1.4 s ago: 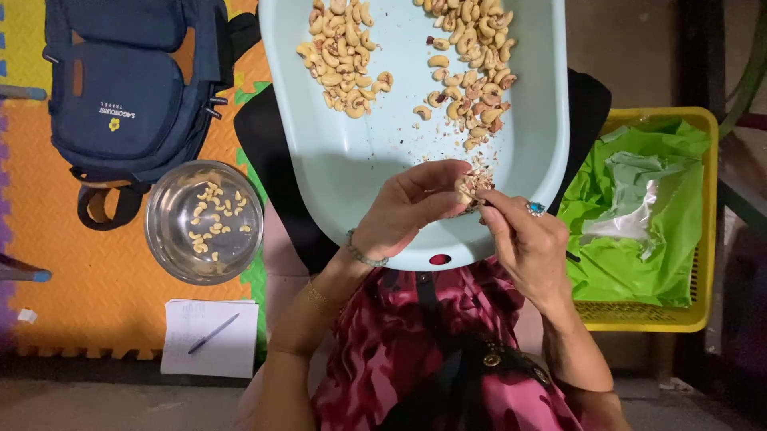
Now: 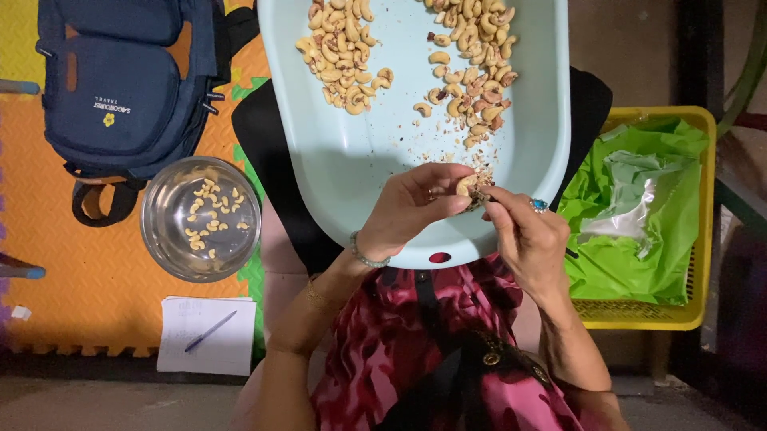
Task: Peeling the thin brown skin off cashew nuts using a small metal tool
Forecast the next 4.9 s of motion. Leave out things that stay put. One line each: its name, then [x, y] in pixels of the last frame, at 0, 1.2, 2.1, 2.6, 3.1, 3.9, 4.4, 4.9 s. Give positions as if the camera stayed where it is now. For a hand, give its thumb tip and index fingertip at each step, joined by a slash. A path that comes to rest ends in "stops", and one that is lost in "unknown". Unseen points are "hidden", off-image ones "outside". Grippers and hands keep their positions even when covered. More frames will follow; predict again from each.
small metal peeling knife: [494, 201] [494, 193] [502, 190] [508, 189] [525, 187] [523, 190] [513, 167] [523, 186]
cashew nut: [465, 186] [465, 186] [479, 193] [486, 199] [188, 182] hidden hidden hidden
cashew nut: [423, 109] [423, 109] [423, 109] [423, 109] [423, 109] [433, 108] [472, 161] [495, 167]
left hand: [465, 207]/[468, 173] [464, 203]/[463, 177] [482, 213]/[481, 181] [484, 208]/[490, 185] [190, 189]/[177, 181] [420, 105]/[425, 107] [468, 173]/[479, 152] [488, 186]/[503, 151]
right hand: [492, 203]/[484, 191] [493, 190]/[496, 182] [486, 204]/[492, 188] [493, 200]/[491, 191] [519, 193]/[516, 178] [512, 198]/[514, 179] [499, 178]/[504, 159] [516, 188]/[508, 173]

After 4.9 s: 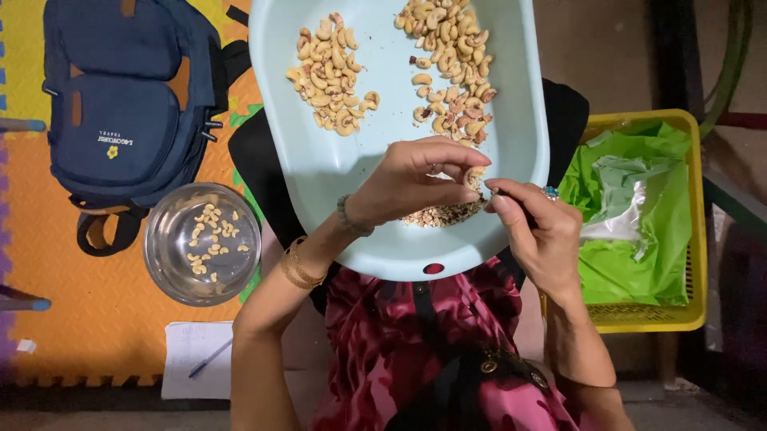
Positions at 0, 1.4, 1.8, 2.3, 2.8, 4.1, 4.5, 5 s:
small metal peeling knife: [503, 195] [491, 202] [494, 203] [492, 203] [492, 204] [490, 194] stops
left hand: [469, 197]/[482, 163] [469, 203]/[479, 170] [470, 207]/[482, 173] [468, 208]/[478, 173] [470, 211]/[478, 176] [463, 209]/[463, 177] stops
right hand: [497, 197]/[489, 184] [493, 206]/[489, 196] [496, 209]/[492, 200] [495, 206]/[491, 197] [495, 209]/[489, 200] [494, 196]/[494, 188] [489, 199]/[486, 195] [488, 197]/[487, 192]

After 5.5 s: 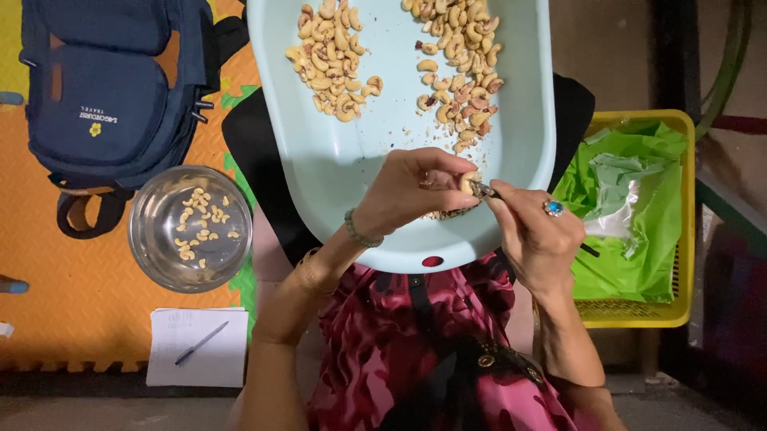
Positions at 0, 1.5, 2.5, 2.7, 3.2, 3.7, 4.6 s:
small metal peeling knife: [491, 193] [484, 201] [503, 209] [508, 208] [498, 202] [485, 208] [482, 202]
cashew nut: [467, 182] [465, 183] [471, 191] [474, 199] [462, 189] stops
left hand: [467, 203]/[468, 171] [462, 210]/[469, 174] [458, 186]/[470, 173] [455, 201]/[467, 184] [448, 200]/[458, 174] stops
right hand: [494, 194]/[494, 189] [487, 203]/[483, 196] [476, 201]/[481, 190] [478, 203]/[485, 193] [495, 207]/[487, 189] [485, 212]/[476, 196] [485, 201]/[483, 190]

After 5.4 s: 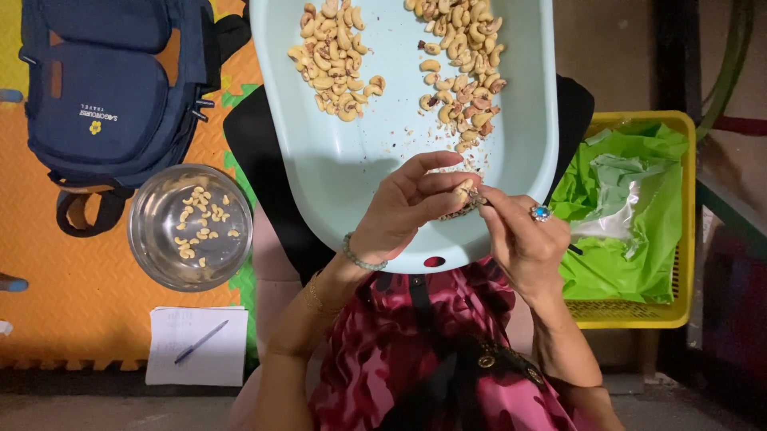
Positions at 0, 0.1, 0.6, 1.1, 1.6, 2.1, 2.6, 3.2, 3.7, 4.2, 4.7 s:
left hand: [451, 202]/[458, 157] [450, 202]/[457, 158] [446, 195]/[458, 158] [450, 197]/[459, 157] [452, 198]/[460, 159] [445, 193]/[458, 164] [456, 204]/[457, 165] [462, 213]/[447, 157] [462, 210]/[440, 157] [457, 220]/[437, 169] [456, 213]/[435, 163]
right hand: [488, 204]/[484, 191] [486, 200]/[484, 189] [496, 203]/[489, 187] [486, 212]/[477, 194] [485, 206]/[480, 188] [484, 200]/[482, 188] [487, 200]/[480, 187] [480, 214]/[471, 199] [477, 212]/[472, 198] [481, 198]/[478, 188] [474, 214]/[469, 201]

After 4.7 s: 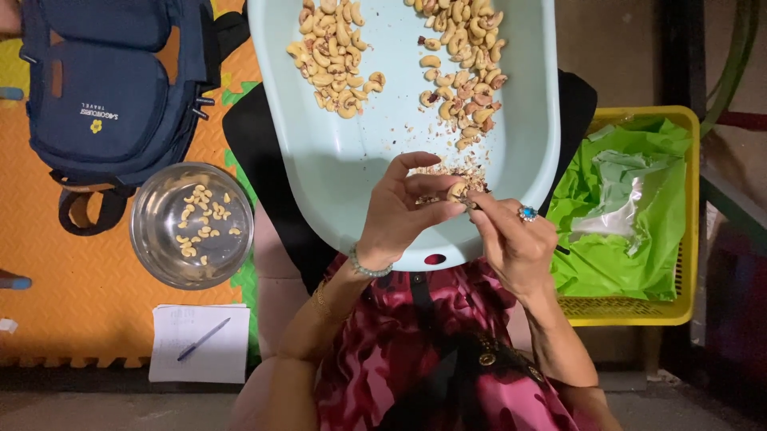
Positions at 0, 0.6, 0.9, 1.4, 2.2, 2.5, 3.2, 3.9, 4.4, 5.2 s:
small metal peeling knife: [475, 205] [472, 201] [480, 194] [503, 191] [491, 195] [483, 195] [482, 196] [500, 187] [498, 201] [536, 187]
cashew nut: [457, 192] [454, 190] [458, 198] [453, 178] [458, 184] [459, 177] [461, 178] [465, 182] [470, 190] [189, 207]
left hand: [458, 210]/[436, 160] [460, 208]/[431, 166] [462, 213]/[435, 172] [462, 194]/[459, 170] [441, 190]/[437, 176] [441, 179]/[433, 170] [451, 188]/[437, 180] [450, 180]/[439, 160] [467, 198]/[461, 167] [198, 212]/[184, 204]
right hand: [475, 211]/[470, 198] [473, 205]/[468, 193] [485, 195]/[480, 183] [505, 194]/[496, 180] [483, 195]/[476, 179] [480, 197]/[474, 182] [482, 196]/[479, 182] [500, 188]/[490, 174] [475, 207]/[483, 192] [515, 190]/[520, 181]

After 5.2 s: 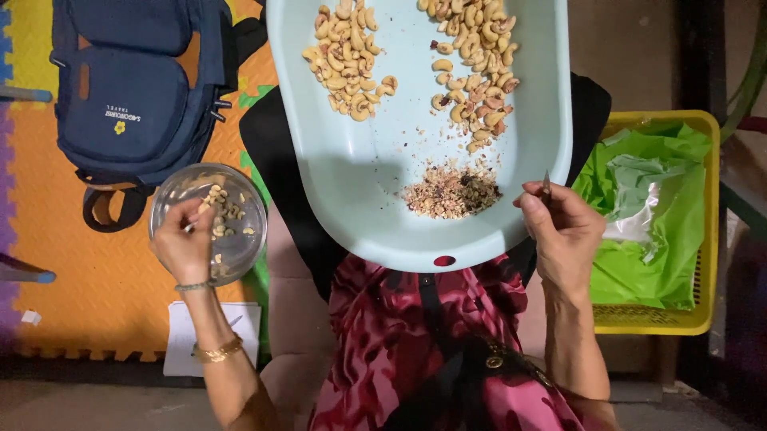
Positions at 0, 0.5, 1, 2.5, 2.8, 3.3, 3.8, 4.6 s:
small metal peeling knife: [546, 193] [541, 197] [540, 195] [499, 194] [494, 192] [493, 190] [496, 191] [497, 195]
cashew nut: [457, 113] [457, 113] [462, 108] [476, 178] [474, 177] stops
left hand: [212, 211]/[198, 204] [432, 121]/[435, 111] [454, 118]/[466, 98] [469, 194]/[480, 164] [466, 197]/[477, 167] [465, 200]/[473, 171] stops
right hand: [524, 196]/[530, 187] [520, 199]/[523, 190] [519, 199]/[522, 189] [500, 200]/[487, 189] [502, 196]/[492, 185] [498, 191]/[491, 181] [502, 198]/[492, 185] [501, 199]/[492, 188]

